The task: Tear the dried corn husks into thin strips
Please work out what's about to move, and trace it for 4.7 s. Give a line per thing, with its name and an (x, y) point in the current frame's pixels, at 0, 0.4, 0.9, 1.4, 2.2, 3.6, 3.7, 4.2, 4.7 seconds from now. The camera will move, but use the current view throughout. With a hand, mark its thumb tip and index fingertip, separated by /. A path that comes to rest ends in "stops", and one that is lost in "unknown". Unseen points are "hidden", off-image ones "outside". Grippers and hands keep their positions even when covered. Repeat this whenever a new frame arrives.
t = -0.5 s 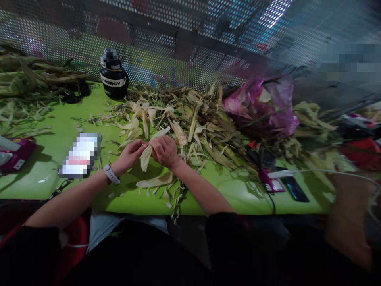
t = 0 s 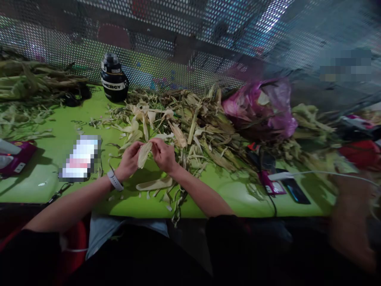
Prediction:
pale dried corn husk: (146, 149) (156, 143) (153, 146) (155, 144) (155, 143) (155, 142) (155, 142) (150, 141) (151, 142)
left hand: (149, 149)/(147, 150) (145, 146)/(148, 144) (148, 145)/(148, 147) (147, 146)/(148, 144) (148, 146)/(149, 147) (147, 145)/(146, 146) (147, 146)/(145, 146) (145, 144)/(142, 144) (148, 149)/(143, 148)
right hand: (150, 145)/(148, 142) (153, 140)/(155, 140) (155, 140)/(153, 139) (157, 138)/(155, 137) (156, 139)/(154, 138) (149, 139)/(150, 142) (149, 139)/(150, 142) (150, 139)/(150, 143) (150, 141)/(151, 146)

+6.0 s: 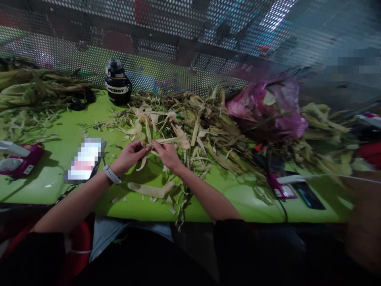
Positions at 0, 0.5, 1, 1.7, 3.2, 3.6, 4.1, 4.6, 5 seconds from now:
pale dried corn husk: (152, 145) (153, 144) (153, 144) (152, 143) (156, 143) (157, 140) (157, 139) (158, 139) (157, 145)
left hand: (153, 150)/(148, 152) (150, 148)/(148, 149) (150, 146)/(145, 149) (147, 143)/(142, 149) (152, 148)/(147, 152) (149, 146)/(143, 149) (150, 145)/(144, 149) (151, 147)/(145, 151) (153, 149)/(147, 153)
right hand: (153, 142)/(154, 151) (153, 142)/(154, 151) (153, 141)/(156, 149) (151, 143)/(149, 145) (159, 148)/(159, 137) (170, 138)/(165, 130) (172, 127)/(174, 130) (174, 126)/(174, 126) (172, 128)/(173, 129)

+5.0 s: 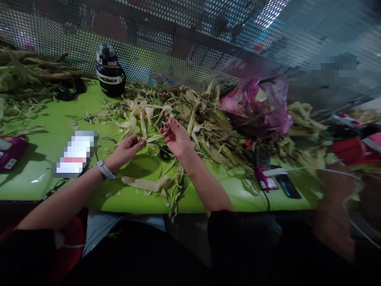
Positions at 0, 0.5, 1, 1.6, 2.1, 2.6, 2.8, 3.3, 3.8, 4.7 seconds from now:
pale dried corn husk: (151, 139) (146, 144) (146, 148) (145, 152) (146, 151) (149, 147) (150, 145) (143, 136) (154, 129) (145, 140)
left hand: (148, 143)/(141, 147) (148, 148)/(141, 151) (148, 155)/(144, 156) (150, 162)/(147, 162) (152, 160)/(148, 161) (146, 150)/(153, 150) (149, 147)/(152, 151) (142, 137)/(144, 133) (144, 141)/(145, 133) (144, 138)/(143, 142)
right hand: (167, 121)/(168, 122) (147, 145)/(149, 140) (146, 152)/(147, 146) (142, 155)/(147, 151) (148, 154)/(144, 146) (151, 145)/(149, 144) (151, 143)/(149, 139) (144, 138)/(140, 142) (159, 125)/(158, 126) (148, 137)/(147, 136)

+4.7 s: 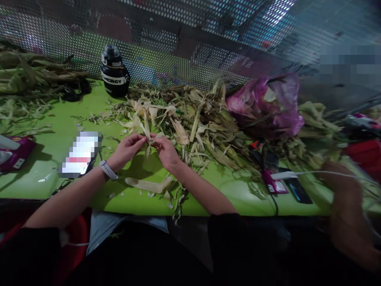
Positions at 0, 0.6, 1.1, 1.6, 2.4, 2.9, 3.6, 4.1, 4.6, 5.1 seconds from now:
left hand: (148, 139)/(146, 143) (147, 145)/(148, 147) (152, 147)/(149, 152) (148, 141)/(145, 145) (147, 140)/(144, 142) (144, 135)/(140, 139) (152, 147)/(153, 154) (147, 141)/(152, 135) (148, 140)/(150, 144) (148, 141)/(148, 147)
right hand: (152, 137)/(151, 136) (150, 137)/(153, 136) (153, 132)/(149, 142) (149, 137)/(152, 151) (148, 145)/(151, 149) (159, 141)/(161, 145) (153, 136)/(156, 136) (146, 146)/(148, 147) (148, 143)/(148, 145) (149, 144)/(149, 145)

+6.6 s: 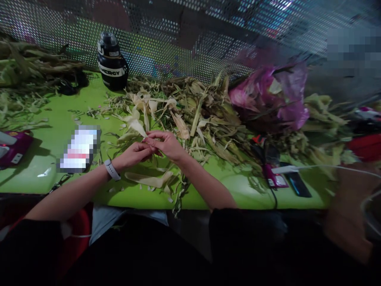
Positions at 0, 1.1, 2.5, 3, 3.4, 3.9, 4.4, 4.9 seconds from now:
pale dried corn husk: (145, 139) (151, 148) (146, 142) (145, 143) (144, 140) (147, 138) (146, 142) (142, 143)
left hand: (157, 149)/(150, 161) (157, 149)/(155, 156) (147, 133)/(147, 138) (148, 133)/(148, 140) (146, 133)/(145, 137) (146, 135)/(145, 137) (154, 148)/(152, 147) (158, 156)/(156, 153)
right hand: (143, 139)/(144, 144) (156, 131)/(162, 139) (148, 149)/(150, 153) (149, 154)/(151, 157) (149, 140)/(150, 143) (149, 140)/(152, 142) (151, 138)/(152, 138) (143, 145)/(144, 142)

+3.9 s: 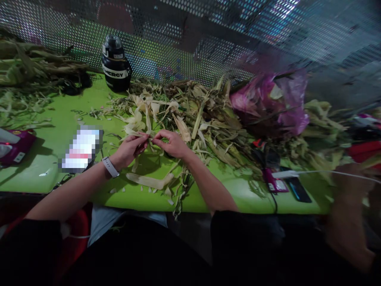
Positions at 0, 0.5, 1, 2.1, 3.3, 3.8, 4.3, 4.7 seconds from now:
pale dried corn husk: (149, 140) (148, 144) (145, 144) (142, 140) (151, 131) (151, 143) (146, 135) (141, 140)
left hand: (149, 137)/(147, 139) (157, 150)/(154, 149) (161, 158)/(158, 155) (143, 130)/(143, 130) (142, 128)/(144, 133) (145, 130)/(152, 143) (147, 131)/(146, 133) (144, 130)/(143, 130)
right hand: (152, 141)/(154, 143) (153, 140)/(154, 140) (146, 147)/(147, 144) (140, 148)/(143, 147) (164, 126)/(162, 131) (158, 136)/(157, 141) (153, 137)/(156, 139) (137, 154)/(138, 154)

